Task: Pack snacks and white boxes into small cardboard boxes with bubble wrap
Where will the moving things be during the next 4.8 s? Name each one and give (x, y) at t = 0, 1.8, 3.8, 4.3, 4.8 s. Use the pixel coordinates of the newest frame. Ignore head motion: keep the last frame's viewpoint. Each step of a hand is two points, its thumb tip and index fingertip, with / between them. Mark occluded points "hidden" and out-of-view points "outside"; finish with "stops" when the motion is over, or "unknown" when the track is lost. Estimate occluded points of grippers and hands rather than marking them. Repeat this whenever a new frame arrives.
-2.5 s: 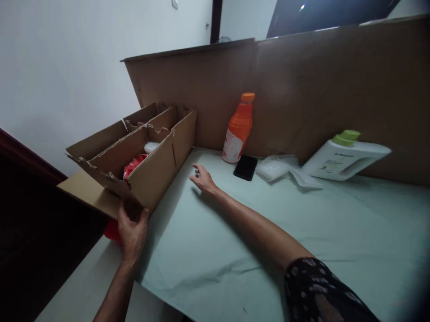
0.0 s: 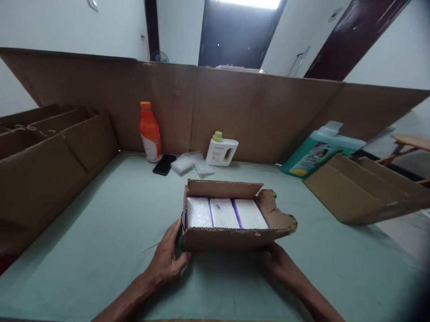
small cardboard box of white boxes: (232, 219) (203, 192) (209, 194) stops
left hand: (185, 251)/(184, 221) (175, 213)/(174, 195) (175, 213)/(167, 189) (171, 213)/(164, 193) (175, 216)/(173, 201)
right hand: (254, 250)/(250, 242) (256, 273)/(252, 259) unknown

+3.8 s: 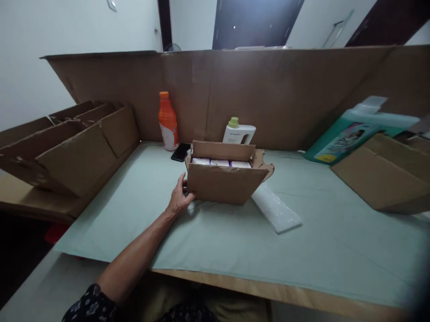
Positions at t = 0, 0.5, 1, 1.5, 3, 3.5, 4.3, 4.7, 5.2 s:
small cardboard box of white boxes: (226, 174) (223, 174) (225, 175) (228, 162) (228, 157) stops
short bubble wrap strip: (275, 208) (275, 208) (275, 208) (275, 208) (275, 218) (252, 222) (210, 231) (224, 220) (224, 220)
left hand: (194, 193)/(186, 172) (191, 192)/(184, 176) (194, 195)/(192, 183) (201, 183)/(200, 170) (203, 184)/(198, 169) (207, 207)/(202, 193) (192, 223)/(193, 223) (181, 185)/(182, 176) (206, 176)/(203, 162)

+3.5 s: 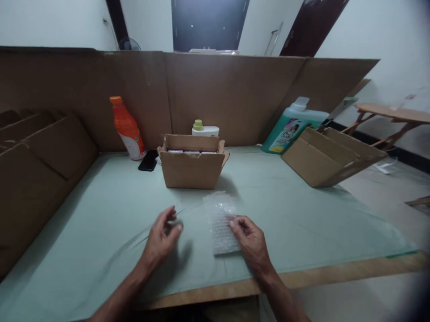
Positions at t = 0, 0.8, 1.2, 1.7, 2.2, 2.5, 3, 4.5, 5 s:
short bubble wrap strip: (222, 223) (185, 243) (198, 226) (198, 226) (193, 227) (195, 227) (212, 225) (188, 226) (188, 226)
left hand: (178, 219)/(173, 203) (160, 244)/(164, 241) (148, 201)/(150, 188) (176, 184)/(172, 169) (181, 238)/(185, 217) (136, 236)/(135, 222) (152, 229)/(152, 216) (173, 234)/(180, 227) (169, 229)/(177, 220)
right hand: (228, 223)/(230, 228) (231, 220)/(232, 219) (242, 212)/(243, 203) (210, 179)/(212, 172) (202, 235)/(194, 221) (258, 225)/(257, 218) (251, 215)/(257, 203) (199, 232)/(194, 224) (224, 220)/(221, 212)

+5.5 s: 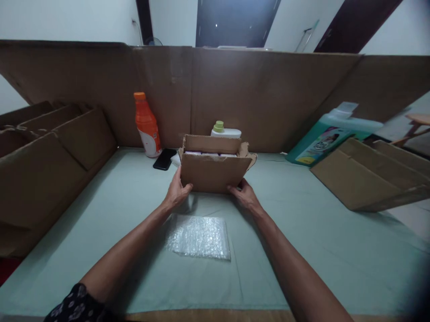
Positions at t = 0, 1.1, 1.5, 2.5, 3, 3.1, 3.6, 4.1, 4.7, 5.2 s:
small cardboard box of white boxes: (214, 166) (206, 177) (206, 177) (206, 177) (206, 177) (209, 179) (221, 206) (106, 172) (110, 142) (107, 147)
short bubble wrap strip: (198, 236) (199, 241) (206, 210) (210, 169) (92, 137) stops
left hand: (190, 183)/(186, 165) (177, 236)/(173, 211) (175, 221)/(188, 214) (195, 159)/(186, 168) (167, 190)/(160, 169) (179, 195)/(169, 172) (194, 233)/(176, 202) (104, 207)/(77, 192) (114, 172)/(107, 165) (113, 173)/(110, 166)
right hand: (229, 186)/(233, 176) (224, 243)/(226, 219) (235, 230)/(226, 218) (221, 161)/(220, 163) (255, 192)/(256, 181) (236, 197)/(241, 182) (243, 221)/(248, 213) (137, 170)/(142, 154) (121, 174)/(129, 158) (123, 186)/(120, 177)

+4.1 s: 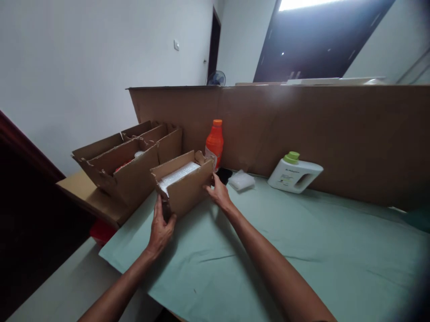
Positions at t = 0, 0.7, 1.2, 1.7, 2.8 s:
small cardboard box of white boxes: (183, 182) (182, 157) (179, 160) stops
left hand: (174, 211)/(160, 193) (180, 182)/(175, 174) (180, 183)/(176, 176) (192, 199)/(186, 187) (234, 266)/(238, 248)
right hand: (202, 186)/(207, 172) (182, 184)/(190, 171) (182, 196)/(181, 186) (196, 291)/(195, 268) outside

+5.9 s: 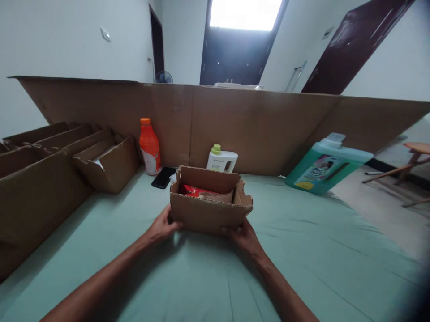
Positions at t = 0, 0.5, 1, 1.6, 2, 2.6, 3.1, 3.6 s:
small cardboard box with red snacks: (210, 202) (219, 199) (219, 195) (216, 198) stops
long bubble wrap strip: (181, 177) (181, 177) (182, 175) (151, 236) (153, 248) (173, 254) (185, 251) (196, 253)
right hand: (223, 227)/(228, 214) (229, 229)/(235, 225) (230, 228)/(235, 224) (227, 225)/(232, 222) (237, 257)/(235, 246) (192, 237)/(191, 238) (203, 246)/(203, 244) (270, 255)/(272, 254)

